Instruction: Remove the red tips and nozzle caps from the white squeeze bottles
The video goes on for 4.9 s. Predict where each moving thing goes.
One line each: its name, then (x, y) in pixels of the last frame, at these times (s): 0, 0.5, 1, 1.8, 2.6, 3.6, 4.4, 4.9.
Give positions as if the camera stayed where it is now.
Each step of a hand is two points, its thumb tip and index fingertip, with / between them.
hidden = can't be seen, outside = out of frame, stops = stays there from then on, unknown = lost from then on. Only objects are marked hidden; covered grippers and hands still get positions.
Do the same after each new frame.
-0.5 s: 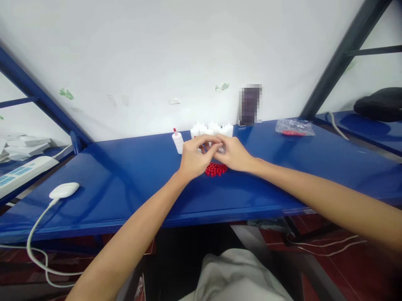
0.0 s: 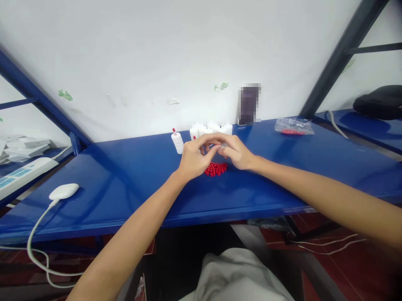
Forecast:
white squeeze bottle: hidden hidden hidden (214, 144) (189, 141) stops
small red tip: hidden hidden hidden (207, 141) (192, 132) (188, 135) stops
left hand: (217, 147)/(221, 139) (213, 154)/(225, 143) (215, 154)/(222, 151) (209, 145)/(211, 144) (193, 136)/(192, 137) (212, 159)/(215, 161) (210, 157)/(211, 161) (205, 157)/(209, 158)
right hand: (217, 150)/(206, 147) (217, 148)/(213, 150) (217, 149)/(213, 152) (218, 146)/(211, 138) (213, 142)/(209, 146) (222, 144)/(216, 141) (214, 138)/(220, 151) (218, 148)/(213, 146)

